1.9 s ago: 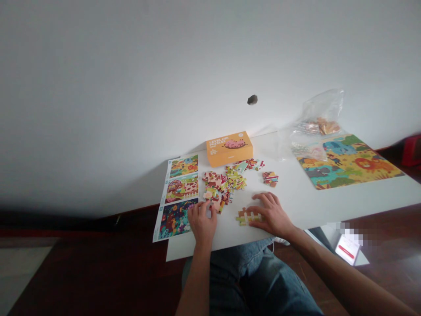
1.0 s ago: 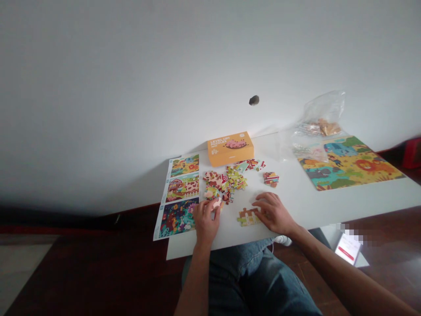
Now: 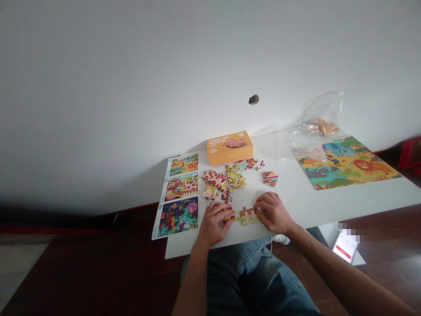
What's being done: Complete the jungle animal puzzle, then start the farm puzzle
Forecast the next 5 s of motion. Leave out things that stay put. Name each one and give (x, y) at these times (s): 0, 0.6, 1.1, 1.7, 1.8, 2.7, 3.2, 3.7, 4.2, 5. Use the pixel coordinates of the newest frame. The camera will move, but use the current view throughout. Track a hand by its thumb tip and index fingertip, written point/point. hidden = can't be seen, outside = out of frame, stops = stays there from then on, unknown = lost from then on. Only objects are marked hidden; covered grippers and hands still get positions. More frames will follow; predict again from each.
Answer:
pink and brown puzzle piece with yellow edge: (229, 216) (225, 211) (224, 212) hidden hidden (226, 205) stops
yellow-green puzzle piece: hidden hidden hidden hidden hidden (228, 179) (232, 182) (228, 178) (239, 167) hidden
green patterned puzzle piece: hidden hidden hidden hidden hidden (236, 173) (245, 163) (246, 166) hidden hidden
left hand: (230, 220)/(234, 212) (224, 216)/(232, 210) (222, 214)/(227, 203) (228, 202)/(235, 187) (229, 204)/(232, 188) (228, 182)/(224, 169) (226, 183)/(228, 179) (227, 184)/(223, 183) (230, 191)/(230, 194) (229, 200)/(232, 194)
right hand: (258, 211)/(254, 209) (259, 209)/(256, 209) (242, 170)/(235, 163) (236, 181)/(232, 173) (236, 181)/(232, 173) (237, 179)/(231, 172) (249, 166)/(245, 162) (239, 177)/(240, 179) (246, 167)/(245, 169) (243, 174)/(238, 167)

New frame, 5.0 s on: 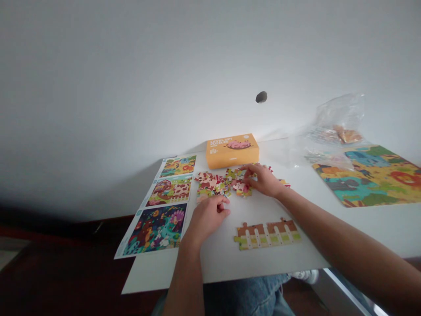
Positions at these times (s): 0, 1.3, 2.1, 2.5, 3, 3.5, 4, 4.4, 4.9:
orange-brown and green puzzle piece: (241, 188) (234, 194) (235, 201) (234, 208) (224, 235) (247, 182) hidden hidden hidden
left hand: (226, 212)/(230, 205) (228, 197)/(229, 189) (228, 200)/(231, 194) (228, 202)/(231, 204) (218, 226)/(217, 234) (217, 200)/(218, 201) (225, 205)/(221, 188) (224, 203)/(218, 185) (213, 197)/(217, 188)
right hand: (245, 179)/(240, 170) (252, 170)/(251, 171) (236, 192)/(247, 197) (238, 198)/(248, 202) (245, 220)/(250, 215) (246, 179)/(253, 184) (236, 192)/(228, 182) (237, 201)/(238, 199) (246, 187)/(236, 176)

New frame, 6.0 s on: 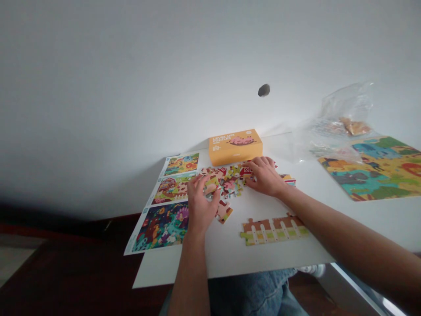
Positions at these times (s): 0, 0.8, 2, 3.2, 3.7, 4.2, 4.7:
green and cream puzzle piece: (211, 185) (233, 186) (253, 162) stops
plain mint-green puzzle piece: hidden hidden (216, 191) (243, 189) (235, 198) (230, 238) (236, 235)
left hand: (216, 189)/(212, 175) (228, 190)/(228, 184) (217, 195)/(208, 189) (217, 197)/(213, 186) (214, 191)/(215, 187) (227, 229)/(225, 231) (234, 231)/(228, 231)
right hand: (248, 179)/(243, 165) (238, 180)/(240, 178) (254, 167)/(259, 171) (247, 184)/(248, 187) (241, 192)/(244, 196) (246, 218)/(243, 210) (246, 215)/(243, 210)

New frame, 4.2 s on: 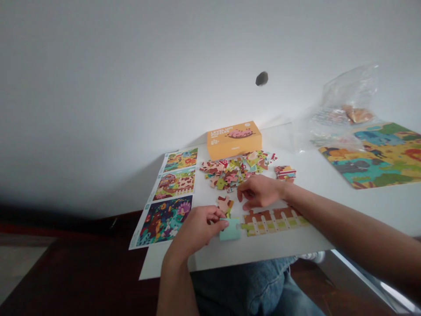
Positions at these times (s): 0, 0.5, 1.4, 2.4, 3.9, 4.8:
plain mint-green puzzle piece: (230, 230) (237, 226) (239, 225) hidden hidden (208, 200)
lime-green and pink puzzle piece: (219, 183) (219, 183) (219, 183) (219, 183) (223, 185) (239, 229)
left hand: (227, 221)/(225, 223) (234, 223)/(228, 223) (245, 236)/(240, 222) (221, 191)/(216, 181) (219, 191)/(219, 176) (238, 221)/(235, 223)
right hand: (246, 210)/(243, 203) (245, 207)/(243, 203) (250, 212)/(249, 204) (240, 183)/(236, 173) (241, 178)/(246, 175) (242, 178)/(243, 175)

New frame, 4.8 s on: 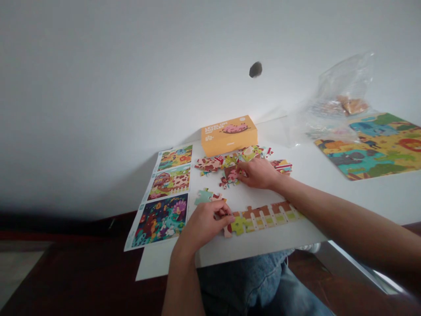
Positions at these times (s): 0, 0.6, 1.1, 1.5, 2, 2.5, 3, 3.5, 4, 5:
lime-green and pink puzzle piece: (236, 226) (233, 226) (235, 225) (234, 227) (234, 214) (230, 215) hidden hidden hidden hidden
teal and red puzzle piece: hidden hidden hidden hidden hidden hidden (205, 155) (213, 151) (208, 158) (207, 164)
teal puzzle piece with barn detail: hidden hidden hidden hidden hidden hidden (209, 167) (224, 198) (225, 204) (225, 190)
left hand: (234, 217)/(231, 219) (231, 213)/(231, 218) (238, 238)/(237, 215) (225, 230)/(243, 217) (230, 222)/(232, 207) (211, 172)/(206, 157) (202, 159)/(203, 156) (218, 156)/(219, 160) (205, 160)/(203, 156) (205, 165)/(203, 163)
right hand: (238, 174)/(239, 171) (235, 187)/(239, 189) (236, 185)/(238, 186) (236, 185)/(238, 186) (237, 212)/(238, 200) (241, 215)/(238, 203) (241, 159)/(244, 156) (225, 179)/(224, 176) (233, 210)/(224, 188) (227, 193)/(231, 192)

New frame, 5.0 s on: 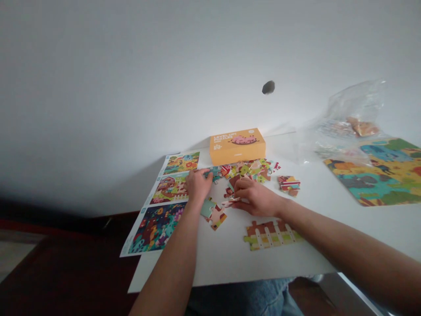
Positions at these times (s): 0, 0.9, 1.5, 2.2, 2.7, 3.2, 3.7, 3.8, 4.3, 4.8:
orange-brown and green puzzle piece: hidden hidden (253, 189) (254, 199) stops
light blue puzzle piece with red corner: hidden hidden hidden (247, 164) (237, 175) (237, 175) (224, 163) (223, 163) (220, 170) (221, 173)
dark red puzzle piece: hidden hidden hidden hidden hidden (245, 167) (254, 163) (253, 163) (250, 169) (250, 169)
red striped puzzle piece: hidden hidden hidden hidden hidden hidden hidden hidden (266, 169) (268, 156)
left hand: (211, 173)/(209, 171) (241, 197)/(240, 178) (237, 188)/(238, 175) (237, 182)/(235, 166) (231, 176)/(236, 177) (230, 174)/(231, 165) (226, 169)/(220, 170) (226, 169)/(220, 166) (216, 168)/(215, 171) (218, 171)/(215, 175)
right hand: (233, 205)/(237, 205) (250, 176)/(245, 167) (254, 176)/(251, 169) (257, 162)/(255, 167) (244, 172)/(239, 170) (245, 172)/(245, 167) (259, 160)/(258, 159) (259, 160)/(256, 160) (268, 170)/(269, 157) (269, 155)/(274, 157)

